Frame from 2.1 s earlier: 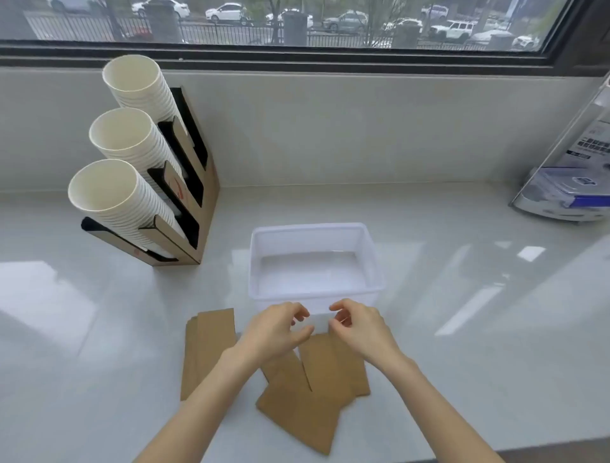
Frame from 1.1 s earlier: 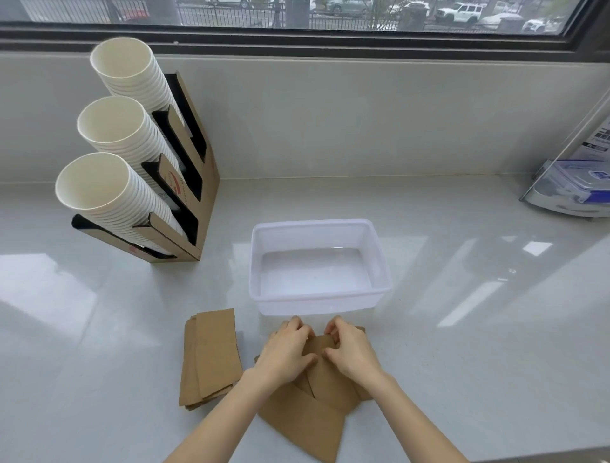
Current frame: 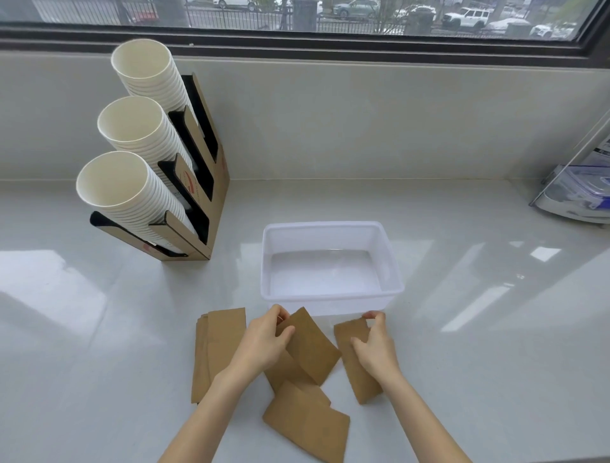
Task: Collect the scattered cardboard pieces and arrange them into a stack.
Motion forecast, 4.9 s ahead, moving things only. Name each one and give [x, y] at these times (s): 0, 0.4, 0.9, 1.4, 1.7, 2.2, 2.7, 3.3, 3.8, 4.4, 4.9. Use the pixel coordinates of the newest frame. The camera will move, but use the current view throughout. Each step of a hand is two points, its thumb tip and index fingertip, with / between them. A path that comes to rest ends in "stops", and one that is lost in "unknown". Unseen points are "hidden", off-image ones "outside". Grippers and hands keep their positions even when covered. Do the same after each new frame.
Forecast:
brown cardboard sleeve: [309, 345] [304, 340] [299, 334] [292, 325] [277, 323] [259, 322] [255, 324] [257, 323] [279, 352] [247, 328] [248, 329]
brown cardboard sleeve: [360, 360] [359, 342] [325, 338] [314, 338] [290, 329] [269, 326] [264, 329] [267, 327] hidden hidden hidden
brown cardboard sleeve: [308, 422] [308, 422] [308, 422] [308, 422] [308, 422] [306, 422] [306, 415] [338, 363] [294, 336] [251, 321] [252, 320]
left hand: [290, 323]/[290, 324] [286, 317]/[288, 319] [285, 313]/[291, 316] [290, 314]/[291, 315] [259, 307]/[263, 306] [234, 308]/[237, 302] [231, 310]/[235, 303] [233, 310]/[236, 305] [258, 313]/[260, 314] [229, 315]/[222, 303] [229, 315]/[223, 303]
right hand: [357, 336]/[364, 315] [359, 315]/[352, 299] [320, 312]/[317, 293] [307, 314]/[309, 293] [313, 314]/[312, 302] [289, 424]/[303, 374] [293, 401]/[301, 378] [329, 331]/[315, 335] [287, 312]/[286, 305] [301, 343]/[306, 330] [315, 363]/[313, 349]

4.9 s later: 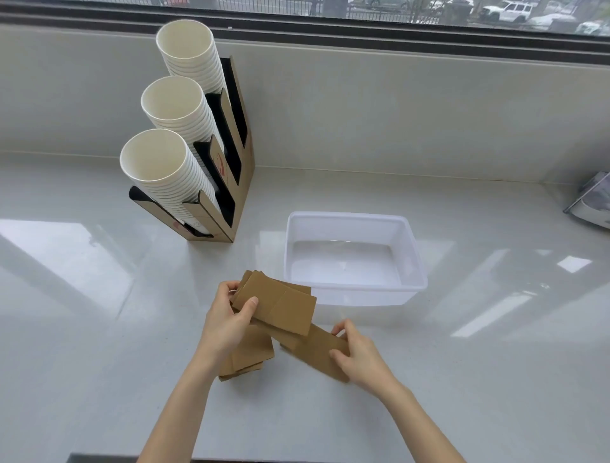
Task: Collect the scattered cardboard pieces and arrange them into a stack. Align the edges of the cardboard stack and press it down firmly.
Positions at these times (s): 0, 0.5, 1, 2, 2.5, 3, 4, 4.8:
brown cardboard sleeve: [273, 309] [275, 300] [304, 302] [339, 339] [340, 335] [338, 317] [259, 315] [249, 324]
brown cardboard sleeve: [317, 351] [348, 323] [316, 306] hidden hidden hidden hidden hidden
left hand: [254, 296]/[248, 283] [256, 286]/[248, 276] [277, 285]/[281, 281] [322, 345]/[314, 313] [315, 336]/[317, 319] [311, 316]/[314, 300] [234, 292]/[220, 277] [243, 315]/[230, 309]
right hand: [333, 350]/[332, 337] [368, 314]/[359, 310] [325, 301]/[342, 270] [358, 346]/[360, 308] [358, 341]/[357, 322] [354, 324]/[358, 314] [269, 306]/[271, 306] [257, 316]/[255, 313]

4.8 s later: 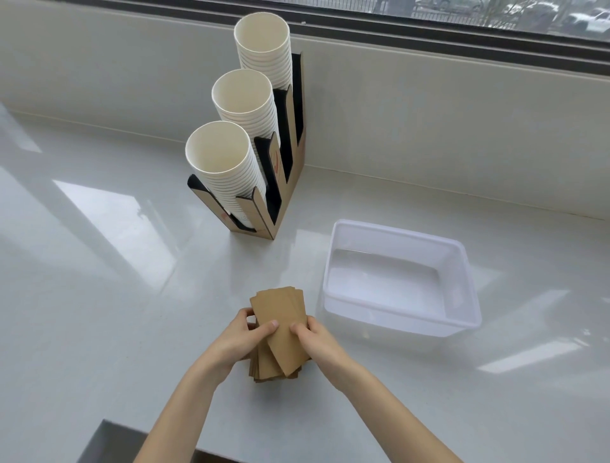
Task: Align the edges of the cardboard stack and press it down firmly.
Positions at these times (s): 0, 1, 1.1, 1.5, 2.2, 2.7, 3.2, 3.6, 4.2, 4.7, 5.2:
stack of brown cardboard sleeves: [275, 339] [289, 329] [285, 328] [296, 330] [351, 349] [353, 356] [354, 358] [351, 352] [349, 354] [361, 348] [355, 343]
left hand: [277, 318]/[264, 309] [281, 318]/[286, 318] [278, 316]/[287, 315] [292, 331]/[285, 314] [317, 367]/[311, 323] [334, 382]/[329, 314] [335, 385]/[319, 310] [334, 370]/[329, 321] [330, 375]/[327, 320] [348, 383]/[333, 322] [355, 379]/[336, 308]
right hand: [290, 322]/[288, 317] [300, 322]/[306, 303] [304, 329]/[318, 304] [308, 352]/[320, 318] [369, 379]/[377, 329] [357, 381]/[397, 327] [358, 385]/[393, 331] [355, 379]/[381, 331] [363, 384]/[374, 336] [371, 369]/[379, 317] [349, 362]/[375, 306]

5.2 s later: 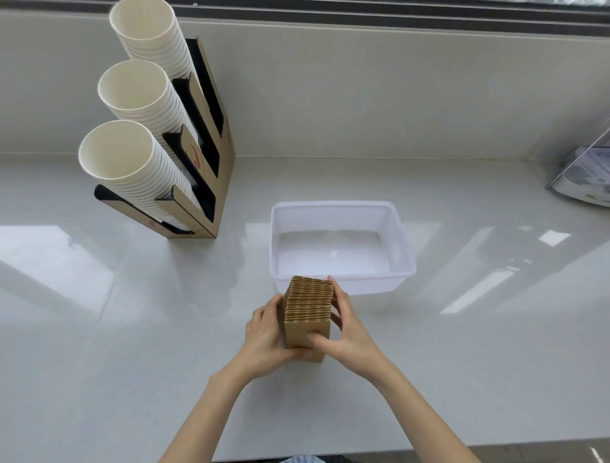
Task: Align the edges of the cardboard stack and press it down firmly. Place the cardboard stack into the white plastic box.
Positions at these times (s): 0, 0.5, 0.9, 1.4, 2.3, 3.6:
stack of brown cardboard sleeves: [308, 317] [303, 316] [314, 293] [317, 227] [311, 224] [294, 253]
left hand: [315, 350]/[288, 290] [308, 348]/[293, 300] [306, 299]/[300, 274] [311, 222]/[301, 209] [270, 218]/[268, 213] [274, 230]/[268, 218]
right hand: [305, 335]/[320, 277] [303, 336]/[307, 293] [314, 292]/[312, 272] [315, 216]/[314, 209] [312, 209]/[307, 218] [296, 231]/[296, 237]

